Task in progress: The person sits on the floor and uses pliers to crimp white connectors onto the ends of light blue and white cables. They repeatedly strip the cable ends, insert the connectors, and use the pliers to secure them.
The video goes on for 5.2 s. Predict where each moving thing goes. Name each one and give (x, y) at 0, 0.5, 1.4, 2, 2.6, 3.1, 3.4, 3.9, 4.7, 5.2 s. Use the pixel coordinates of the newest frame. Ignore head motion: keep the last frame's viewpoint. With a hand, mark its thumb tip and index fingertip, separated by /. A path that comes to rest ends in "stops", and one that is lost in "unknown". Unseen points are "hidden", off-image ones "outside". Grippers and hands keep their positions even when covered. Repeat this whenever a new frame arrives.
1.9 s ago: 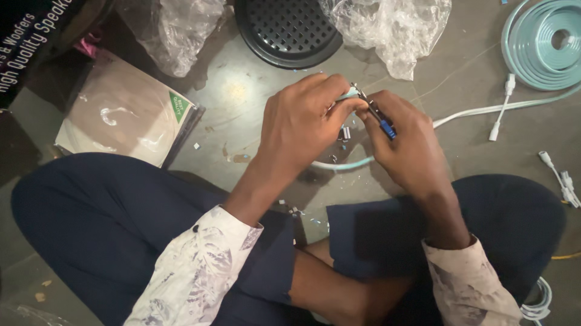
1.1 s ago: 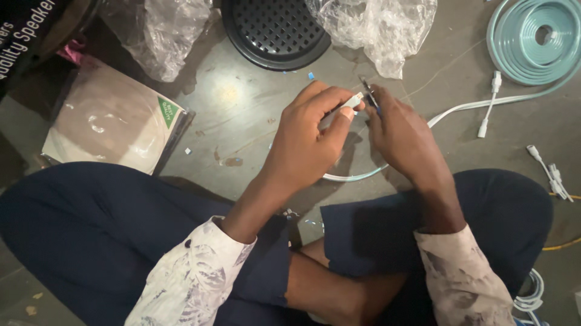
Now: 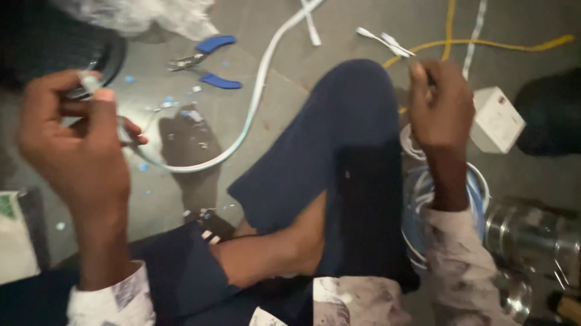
coiled light blue strip cable: (250, 118) (251, 119) (259, 121) (256, 115) (242, 97) outside outside outside outside outside
blue and white strip piece: hidden (455, 168) (577, 180) (416, 178) (368, 257) (275, 126) (85, 53) (81, 107) (70, 104) (81, 107)
left hand: (107, 93)/(94, 81) (111, 87)/(110, 68) (123, 92)/(116, 79) (126, 103)/(120, 90) (110, 95)/(104, 78) (36, 90)/(31, 75) outside outside outside outside/(6, 72)
right hand: (416, 67)/(418, 66) (446, 191)/(450, 183) (539, 194)/(549, 198) (402, 283)/(396, 262) (267, 165)/(274, 148) outside (83, 69)/(81, 42) (105, 113)/(105, 110) (104, 116)/(99, 110) (102, 121)/(107, 120)

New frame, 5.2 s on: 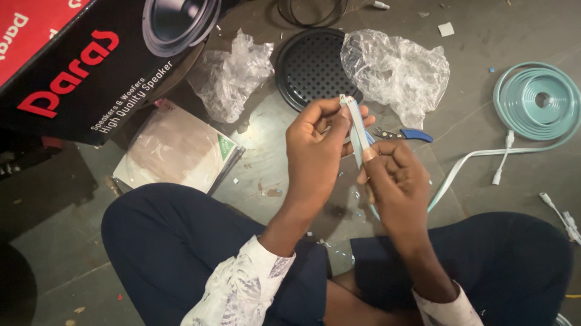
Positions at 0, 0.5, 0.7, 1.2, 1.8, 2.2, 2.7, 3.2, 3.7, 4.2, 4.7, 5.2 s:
coiled light blue strip cable: (537, 102) (524, 100) (521, 102) (518, 102) (526, 105) (531, 101) (548, 138) (532, 159) (516, 170) (505, 162) (504, 163) (508, 159)
blue and white strip piece: (363, 140) (357, 137) (359, 139) (360, 138) (363, 146) (335, 173) (339, 191) (336, 220) (316, 243) (300, 248) stops
left hand: (346, 109)/(354, 106) (332, 106)/(344, 105) (339, 109)/(353, 100) (353, 118)/(359, 99) (347, 109)/(357, 101) (288, 82)/(298, 72) (219, 75)/(224, 67) (219, 90)/(216, 86) (202, 99)/(206, 101) (200, 106)/(211, 108) stops
right hand: (367, 154)/(365, 154) (363, 154)/(363, 157) (363, 153)/(363, 158) (364, 151)/(364, 155) (365, 154)/(367, 145) (337, 185)/(342, 182) (402, 243)/(413, 240) outside/(445, 302) outside outside outside outside

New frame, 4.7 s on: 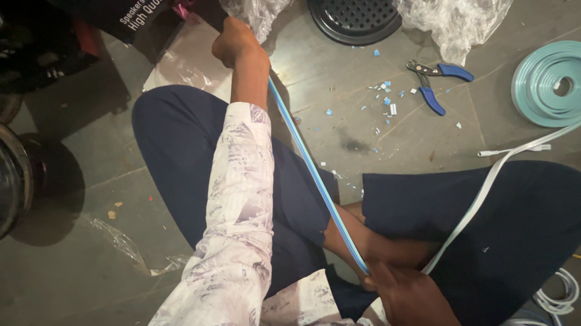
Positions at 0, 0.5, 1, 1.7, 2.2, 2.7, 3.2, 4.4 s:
coiled light blue strip cable: (552, 85) (557, 83) (579, 85) (551, 72) (557, 69) (557, 68) (554, 65) (561, 72)
blue and white strip piece: (314, 174) (315, 174) (289, 122) (264, 79) (267, 73) (279, 82) (274, 76) (284, 76)
left hand: (232, 20)/(243, 26) (235, 21)/(245, 26) outside (366, 93)/(369, 98) (386, 89)/(385, 86) (381, 84)/(385, 88) (397, 89)/(401, 73) (388, 65)/(387, 81)
right hand: (370, 284)/(370, 260) (372, 282)/(373, 263) (419, 188)/(412, 177) (394, 104)/(393, 90) (394, 102)/(399, 86) (407, 90)/(417, 75) (415, 85)/(414, 71) (415, 99)/(431, 72)

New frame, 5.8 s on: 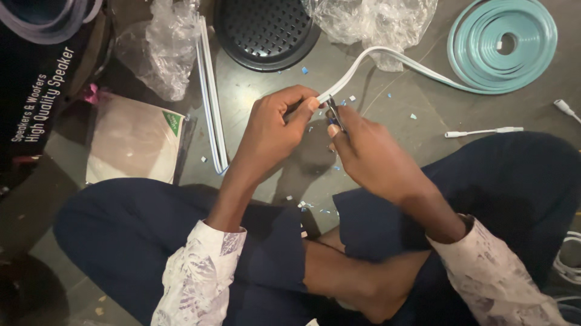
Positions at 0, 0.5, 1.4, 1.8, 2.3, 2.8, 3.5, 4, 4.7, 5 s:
blue-handled pliers: (334, 116) (342, 111) (347, 121) (344, 126) (341, 127) (343, 128) (337, 126) (340, 127) (333, 135) (334, 131)
blue and white strip piece: (214, 131) (218, 132) (217, 138) (216, 138) (213, 138) (214, 137) (208, 144) stops
left hand: (315, 102)/(318, 104) (322, 107)/(327, 97) (323, 106)/(331, 115) (314, 99)/(326, 110) (318, 104)/(325, 104) (318, 110)/(325, 103) (313, 108)/(319, 106) (312, 113)/(315, 118) (308, 120)/(312, 116) (310, 116)/(310, 124)
right hand: (333, 129)/(337, 119) (340, 133)/(347, 111) (341, 133)/(340, 113) (342, 148)/(333, 103) (340, 143)/(338, 109) (334, 141)/(338, 118) (331, 137)/(332, 122) (326, 138)/(340, 123) (327, 142)/(333, 137) (330, 143)/(340, 140)

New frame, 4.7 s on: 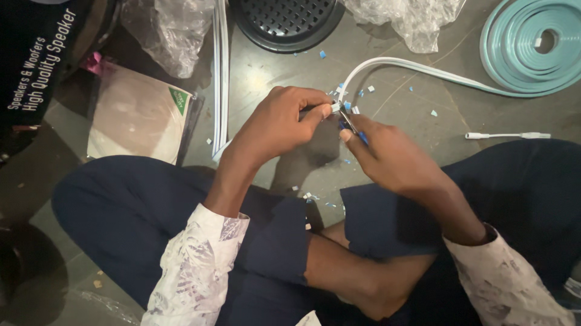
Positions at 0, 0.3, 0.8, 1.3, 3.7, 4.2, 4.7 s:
blue-handled pliers: (352, 126) (354, 122) (352, 124) (355, 133) (374, 147) stops
blue and white strip piece: (218, 127) (218, 124) (219, 125) (220, 99) (332, 147) hidden hidden
short light blue strip piece: (224, 122) (224, 120) (225, 120) (227, 89) outside stops
left hand: (326, 109)/(330, 106) (329, 105)/(327, 113) (328, 110)/(330, 126) (299, 62)/(309, 67) (376, 145)/(374, 132) (386, 180)/(371, 176) (374, 180)/(363, 177)
right hand: (344, 134)/(350, 129) (347, 134)/(356, 132) (343, 134)/(349, 126) (348, 143)/(367, 125) (410, 108)/(395, 109) unknown

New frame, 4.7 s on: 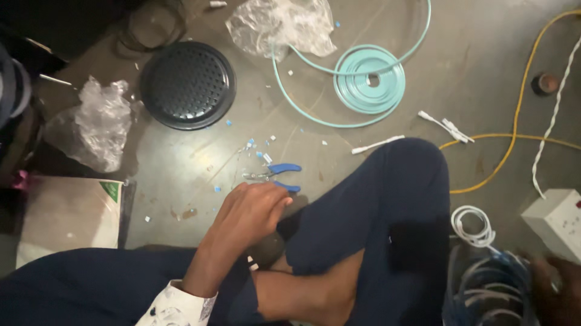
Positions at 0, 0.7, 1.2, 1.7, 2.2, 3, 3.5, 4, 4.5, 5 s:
blue-handled pliers: (277, 176) (277, 176) (277, 176) (257, 192) (256, 128) (234, 147) (236, 117) (239, 115) (229, 133) (223, 160)
coiled light blue strip cable: (369, 81) (365, 77) (341, 75) (345, 74) (321, 72) (315, 82) (314, 81) (315, 81) (319, 81) (320, 81)
left hand: (289, 198)/(281, 199) (242, 136)/(238, 130) (176, 108)/(181, 90) (130, 99)/(113, 71) (215, 128)/(215, 118) (215, 133)/(220, 134) (215, 134)/(222, 138) (215, 138)/(222, 140) (216, 142)/(224, 147) (216, 143)/(227, 153)

